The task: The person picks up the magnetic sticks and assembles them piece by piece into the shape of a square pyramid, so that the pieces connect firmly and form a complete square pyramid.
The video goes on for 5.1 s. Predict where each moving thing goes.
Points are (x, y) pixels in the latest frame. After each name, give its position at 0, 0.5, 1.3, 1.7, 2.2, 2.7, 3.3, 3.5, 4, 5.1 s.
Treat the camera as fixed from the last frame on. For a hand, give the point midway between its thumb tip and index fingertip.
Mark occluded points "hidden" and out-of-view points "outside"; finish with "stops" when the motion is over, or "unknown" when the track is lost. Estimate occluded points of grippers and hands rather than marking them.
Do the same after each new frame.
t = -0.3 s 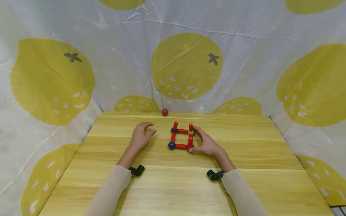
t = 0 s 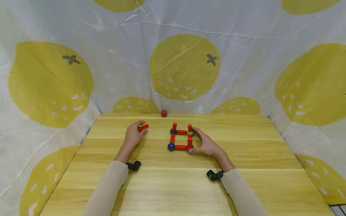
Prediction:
red magnetic stick: (144, 128) (155, 129) (173, 141) (173, 141) (173, 140) (176, 139) stops
left hand: (142, 126) (153, 130) (170, 141) (170, 142) (169, 142) (172, 140) (169, 133) (171, 133) (173, 135) (161, 121)

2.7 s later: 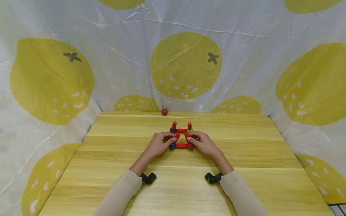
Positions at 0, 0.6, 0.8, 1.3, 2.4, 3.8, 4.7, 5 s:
red magnetic ball: (164, 112) (164, 112) (164, 112) (164, 112) (164, 112) (173, 120) (182, 130) (182, 131)
left hand: (173, 138) (170, 131) (171, 131) (174, 133) (162, 120) (172, 121) (180, 132) (180, 132)
right hand: (183, 138) (187, 132) (186, 131) (184, 133) (186, 139) (186, 139) (185, 134) (185, 135)

